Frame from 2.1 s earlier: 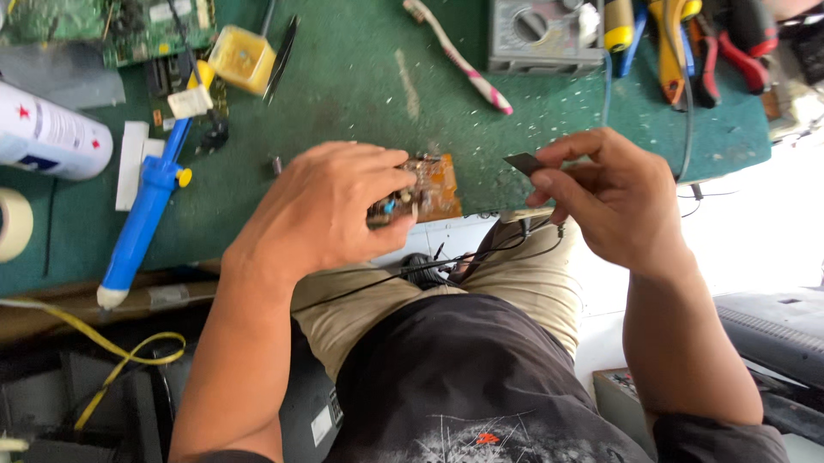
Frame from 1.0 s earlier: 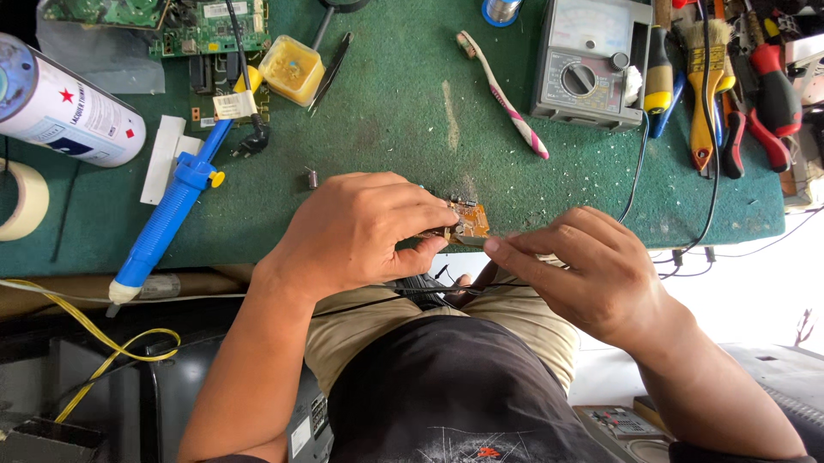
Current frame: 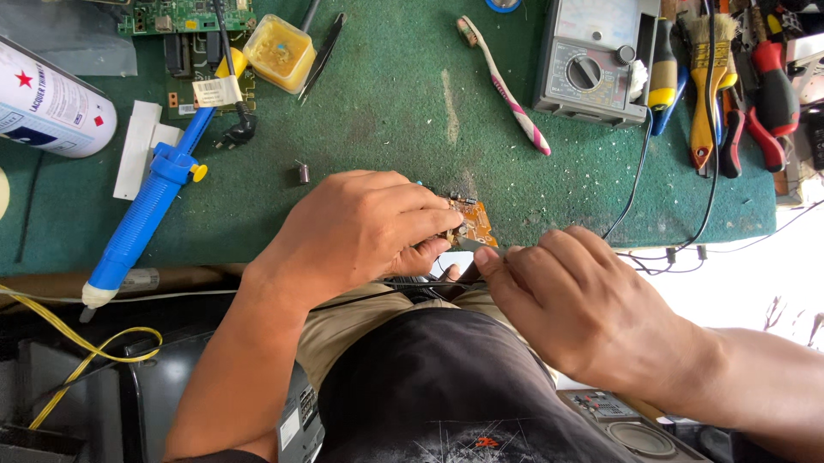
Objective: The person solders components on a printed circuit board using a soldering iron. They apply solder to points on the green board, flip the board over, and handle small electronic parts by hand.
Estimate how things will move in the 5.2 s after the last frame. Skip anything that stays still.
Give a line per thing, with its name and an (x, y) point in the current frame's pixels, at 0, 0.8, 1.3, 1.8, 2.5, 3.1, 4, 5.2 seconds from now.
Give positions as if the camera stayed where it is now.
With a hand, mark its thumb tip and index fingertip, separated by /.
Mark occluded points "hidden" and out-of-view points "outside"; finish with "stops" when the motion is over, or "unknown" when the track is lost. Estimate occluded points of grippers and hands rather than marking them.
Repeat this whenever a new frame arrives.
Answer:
left hand: (443, 236)/(453, 225) (440, 237)/(455, 226) (442, 234)/(457, 228) (440, 233)/(455, 229) (438, 240)/(451, 237) (436, 229)/(454, 230) (436, 236)/(454, 230) (426, 225)/(453, 226)
right hand: (495, 275)/(492, 260) (500, 258)/(496, 249) (489, 275)/(508, 281) (499, 265)/(505, 257) (481, 274)/(509, 284) (487, 274)/(509, 302) (472, 270)/(497, 280) (484, 272)/(492, 263)

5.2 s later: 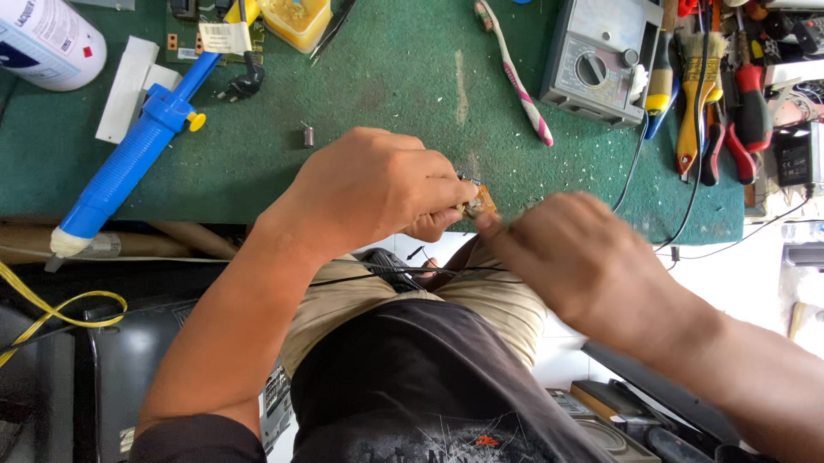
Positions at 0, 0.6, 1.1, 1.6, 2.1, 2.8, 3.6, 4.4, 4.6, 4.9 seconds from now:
metal cutter blade: hidden hidden hidden hidden (479, 211) (479, 216) (477, 212) (485, 210) (487, 210) (499, 205)
left hand: (433, 197)/(462, 200) (429, 199)/(465, 196) (434, 200)/(479, 199) (438, 202)/(478, 201) (441, 203)/(472, 205) (437, 200)/(468, 206) (438, 196)/(473, 201) (435, 193)/(480, 198) (427, 186)/(478, 194) (449, 189)/(475, 195)
right hand: (492, 245)/(501, 236) (493, 229)/(508, 236) (511, 225)/(494, 216) (527, 224)/(495, 216) (514, 238)/(494, 221) (500, 227)/(497, 216) (509, 225)/(496, 215) (504, 227)/(495, 215) (518, 224)/(493, 210) (551, 207)/(509, 208)

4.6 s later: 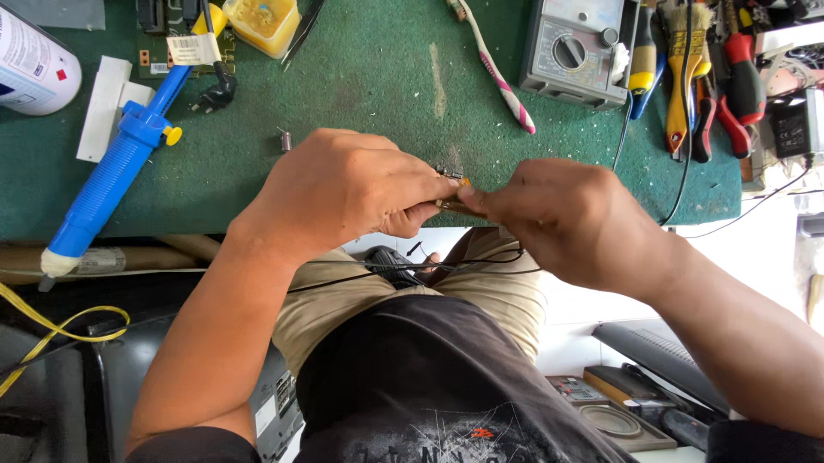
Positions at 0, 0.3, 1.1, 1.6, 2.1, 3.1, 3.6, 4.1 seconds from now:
green and orange circuit board: (455, 181) (459, 185) (462, 189) (462, 188) (461, 187) (445, 186) (402, 195) (425, 186)
metal cutter blade: (458, 207) (466, 203) (464, 209) (466, 207) (463, 207) (459, 202) (530, 166) (471, 77)
left hand: (401, 187)/(451, 192) (423, 188)/(448, 193) (426, 191)/(452, 193) (429, 194)/(451, 193) (431, 193)/(451, 192) (424, 193)/(446, 195) (421, 241)/(443, 223) (433, 236)/(452, 205)
right hand: (493, 219)/(467, 206) (523, 200)/(480, 204) (498, 223)/(483, 212) (498, 224)/(482, 213) (508, 217)/(479, 210) (514, 219)/(476, 203) (531, 191)/(536, 169) (530, 155)/(531, 134)

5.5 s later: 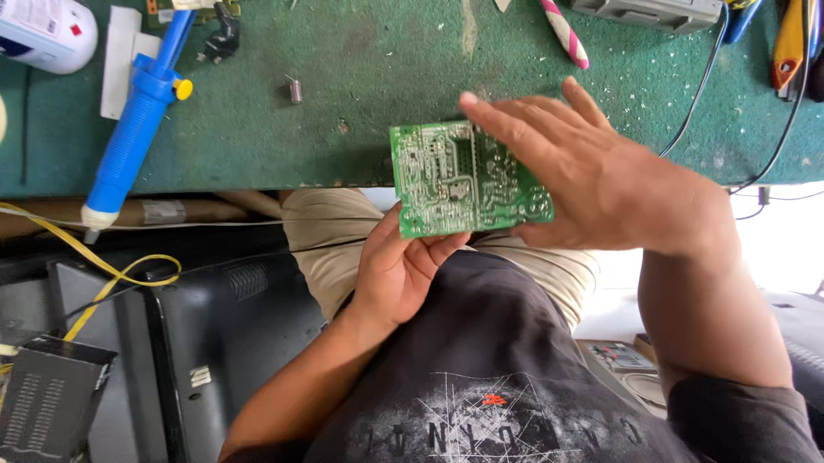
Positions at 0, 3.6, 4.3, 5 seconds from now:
green and orange circuit board: (470, 177) (466, 159) stops
light blue soldering iron: hidden (663, 210) (566, 231) (553, 235)
left hand: (422, 224)/(436, 204) (454, 231)/(430, 208) (445, 227)/(433, 202) (447, 230)/(433, 205)
right hand: (520, 252)/(469, 106) (714, 271)/(704, 226) (589, 253)/(598, 238) (575, 250)/(577, 243)

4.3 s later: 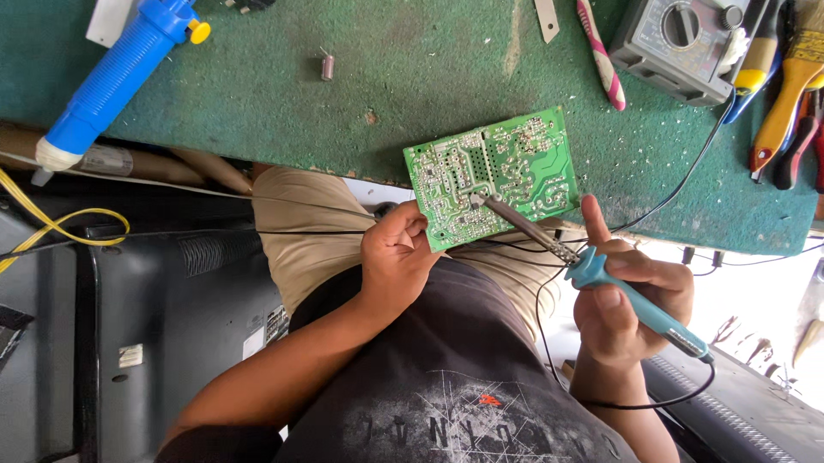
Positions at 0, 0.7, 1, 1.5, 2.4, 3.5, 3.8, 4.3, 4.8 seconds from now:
light blue soldering iron: (592, 270) (575, 271) (573, 270) (573, 271) (570, 272) (581, 272) (574, 271) (575, 271) (598, 251)
left hand: (455, 241)/(448, 213) (455, 244)/(445, 216) (455, 245)/(443, 215) (455, 242)/(446, 212) (454, 239)/(445, 223) (455, 244)/(453, 230) (455, 246)/(451, 228) (458, 247)/(450, 227) (462, 245)/(467, 249)
right hand: (615, 296)/(623, 283) (597, 291)/(598, 283) (596, 291)/(596, 281) (595, 291)/(596, 282) (591, 294)/(592, 280) (603, 293)/(601, 282) (599, 291)/(599, 281) (598, 290)/(598, 279) (608, 294)/(609, 278)

